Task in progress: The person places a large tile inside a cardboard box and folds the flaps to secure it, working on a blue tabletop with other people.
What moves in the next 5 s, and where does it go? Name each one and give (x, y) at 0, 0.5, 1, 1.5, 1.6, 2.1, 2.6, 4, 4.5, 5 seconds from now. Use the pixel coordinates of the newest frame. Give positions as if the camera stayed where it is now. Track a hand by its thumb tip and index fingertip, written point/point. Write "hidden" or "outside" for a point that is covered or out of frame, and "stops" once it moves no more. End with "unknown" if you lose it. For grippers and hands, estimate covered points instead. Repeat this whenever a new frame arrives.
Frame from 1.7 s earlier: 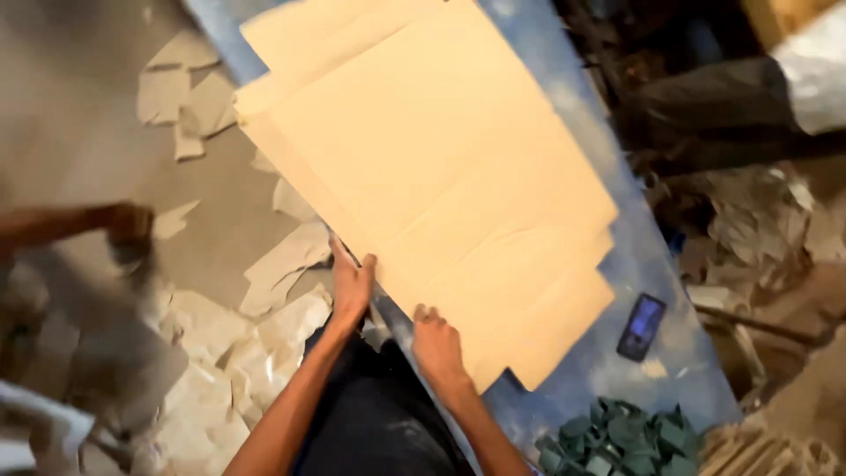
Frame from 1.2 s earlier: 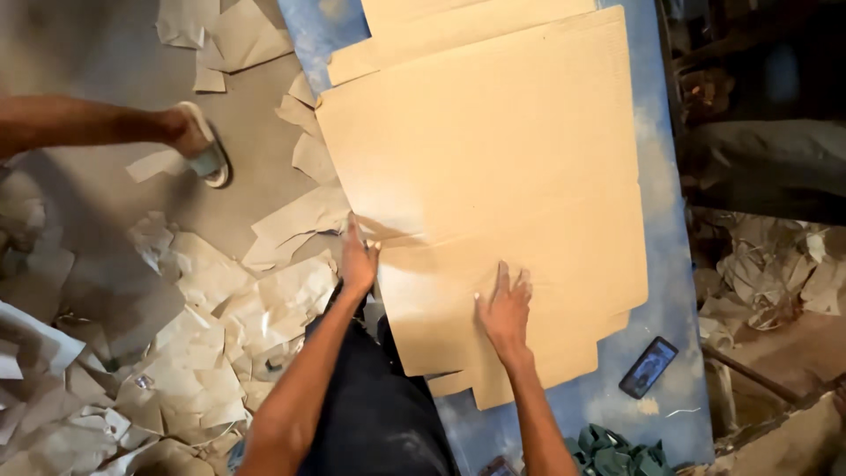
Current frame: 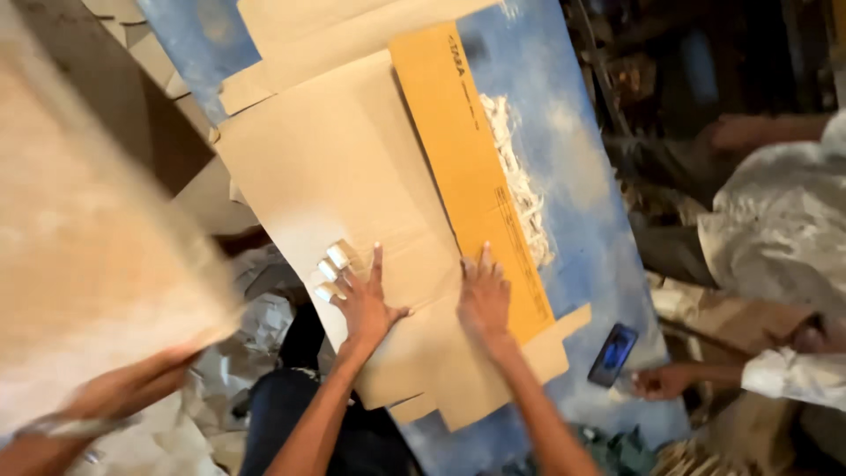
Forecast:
brown and yellow cardboard box: (390, 212) (436, 242) (436, 242) (436, 242) (436, 242) (436, 242) (436, 242) (436, 242) (404, 163) (379, 153)
green plastic corner protector: hidden hidden hidden hidden hidden (523, 468) (534, 437) outside outside hidden
green plastic corner protector: hidden hidden hidden hidden hidden hidden outside (407, 335) (410, 338) hidden
left hand: (414, 317)/(377, 247) (370, 319)/(352, 281) (332, 324)/(313, 281) (321, 364)/(308, 317) (323, 385)/(314, 338) (510, 467)/(519, 429) (541, 444)/(534, 429) outside outside outside
right hand: (474, 290)/(473, 257) (567, 301)/(603, 287) outside/(464, 471) (501, 422)/(512, 422) (504, 423)/(512, 424) outside/(542, 465) (560, 475)/outside (424, 330)/(412, 328) (408, 338)/(402, 338) unknown

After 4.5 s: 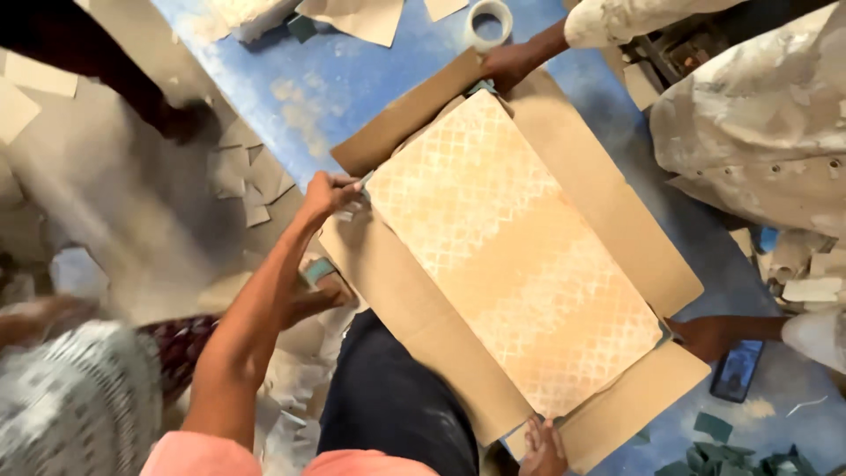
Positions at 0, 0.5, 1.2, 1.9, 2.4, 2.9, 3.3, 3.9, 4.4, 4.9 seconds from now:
brown and yellow cardboard box: (513, 258) (499, 271) (485, 270) (505, 261) (487, 249) (578, 237) (696, 236) hidden hidden hidden
brown and yellow cardboard box: outside outside outside outside outside outside outside outside (691, 433) (462, 238)
left hand: (360, 184)/(360, 185) (360, 197)/(375, 162) (372, 198)/(348, 200) (382, 179)/(371, 162) (432, 314)/(462, 292) (495, 294)/(527, 277) (538, 364)/(565, 347) outside (556, 394)/(520, 345) (388, 305)/(346, 285)

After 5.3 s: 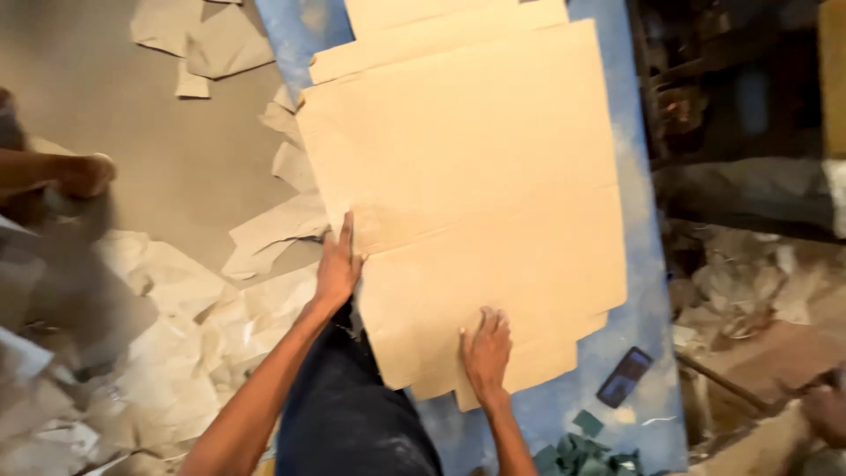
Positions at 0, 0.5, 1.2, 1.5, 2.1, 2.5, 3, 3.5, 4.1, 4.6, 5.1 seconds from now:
brown and yellow cardboard box: (463, 198) (468, 197) (477, 198) (473, 201) (467, 221) (489, 247) stops
green plastic corner protector: hidden hidden hidden hidden hidden (537, 464) (465, 437) (396, 396) (379, 362) (378, 370) (401, 447)
left hand: (367, 256)/(347, 208) (387, 301)/(365, 244) (416, 302)/(379, 241) (408, 291)/(378, 238) (402, 301)/(375, 237) (368, 340)/(352, 281) outside/(494, 453) (408, 441)/(406, 426) (404, 407)/(403, 392) (397, 403)/(396, 384) outside/(424, 473)
right hand: (463, 328)/(486, 306) (458, 296)/(477, 267) (414, 302)/(450, 260) (416, 304)/(444, 264) (421, 347)/(440, 314) outside (520, 463)/(516, 458) outside/(526, 474) outside outside outside

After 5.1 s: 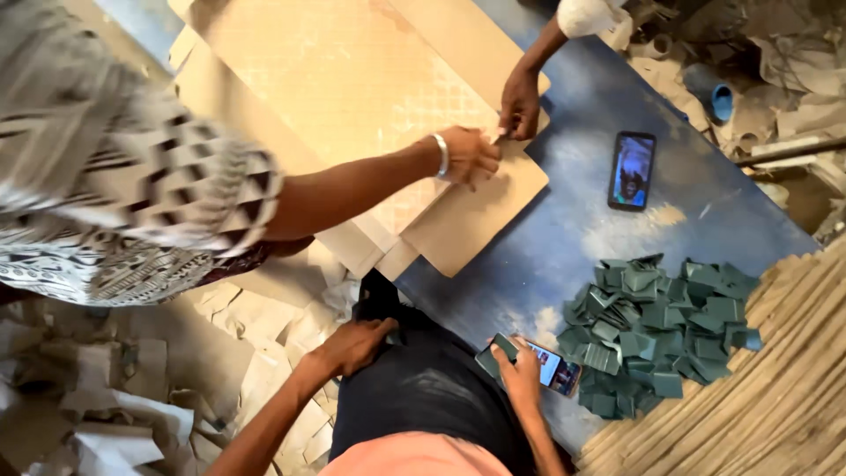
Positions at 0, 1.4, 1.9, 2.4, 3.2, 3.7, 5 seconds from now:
brown and yellow cardboard box: (364, 119) (364, 119) (340, 70) (367, 84) (356, 101) (373, 94) (473, 37)
green plastic corner protector: (393, 331) (220, 41) (196, 30) hidden hidden hidden hidden
green plastic corner protector: (497, 354) (422, 264) (409, 250) hidden hidden hidden hidden
left hand: (379, 345)/(394, 326) (194, 17)/(199, 31) (189, 23)/(173, 9) (224, 42)/(226, 20) (217, 31)/(212, 46) outside/(206, 10) (381, 175)/(392, 132)
right hand: (493, 348)/(491, 342) (429, 258)/(437, 266) (408, 250)/(416, 261) (387, 215)/(425, 210) (431, 237)/(435, 242) (449, 247)/(443, 237) outside

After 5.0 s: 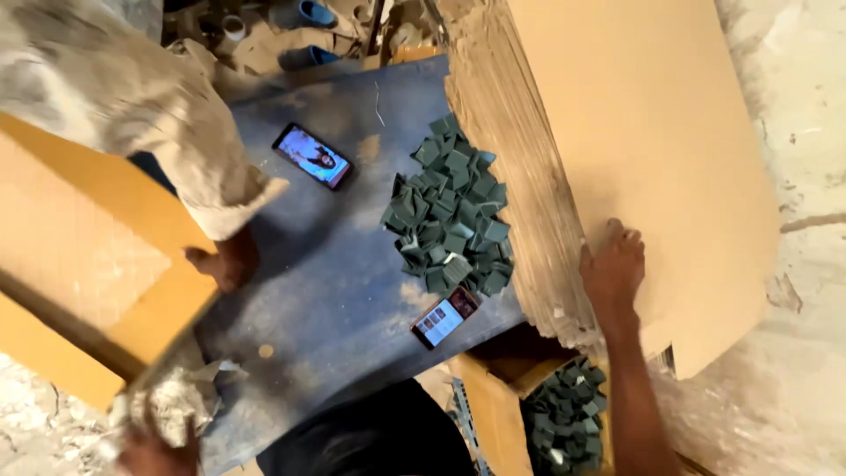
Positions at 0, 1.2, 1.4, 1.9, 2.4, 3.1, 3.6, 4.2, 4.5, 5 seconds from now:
brown and yellow cardboard box: (641, 159) outside outside outside outside (229, 336) stops
green plastic corner protector: hidden hidden hidden hidden hidden (410, 258) (426, 247) (381, 369) (372, 380) (350, 460)
left hand: (194, 421)/(148, 395) outside outside outside (174, 459)/outside (333, 461)/(292, 452) (369, 421)/(343, 400) (380, 386)/(372, 359) (378, 395)/(361, 371) (350, 474)/(343, 453)
right hand: (585, 247)/(613, 229) (167, 471)/(133, 453) (131, 435)/(95, 403) (151, 442)/(115, 414) (187, 444)/(146, 415) (401, 267)/(410, 259) (436, 248)/(442, 258) (390, 349)/(396, 355) (375, 359)/(380, 372) (443, 266)/(453, 254)

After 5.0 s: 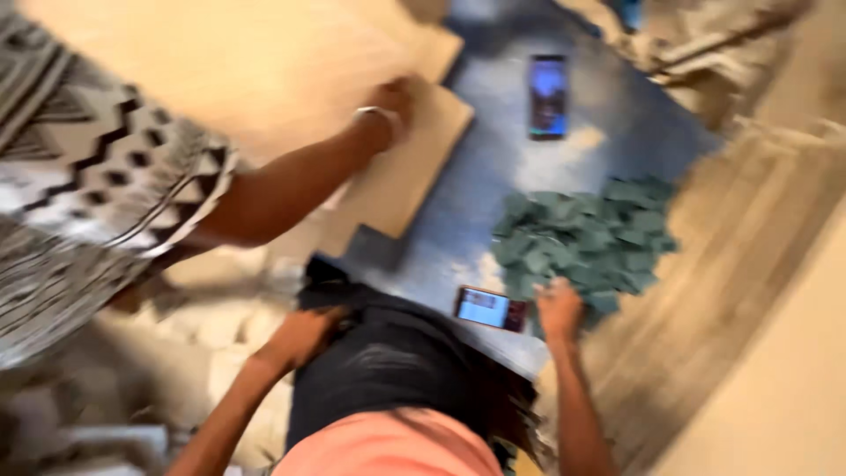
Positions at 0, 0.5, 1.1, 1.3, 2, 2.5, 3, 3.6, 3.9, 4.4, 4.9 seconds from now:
brown and yellow cardboard box: (383, 152) (383, 152) (383, 152) (383, 152) (225, 59) (215, 61) (167, 49) (210, 51) (208, 64) (164, 39) outside
green plastic corner protector: (341, 321) (259, 277) outside outside (45, 36) hidden hidden hidden hidden hidden hidden
green plastic corner protector: (545, 286) (402, 306) (391, 229) (387, 232) (390, 233) hidden hidden hidden hidden hidden hidden
left hand: (332, 330)/(341, 312) (258, 271)/(260, 264) outside outside (26, 36)/(10, 38) outside (40, 39)/outside (2, 22)/outside (37, 33)/outside outside (145, 135)/(149, 84)
right hand: (537, 284)/(553, 284) (399, 305)/(404, 296) (387, 222)/(385, 220) (383, 226)/(387, 225) (381, 220)/(393, 217) (376, 225)/(397, 211) (294, 198)/(335, 183) (368, 213)/(368, 221) (365, 208)/(353, 217) (377, 210)/(365, 205) (387, 227)/(384, 217)

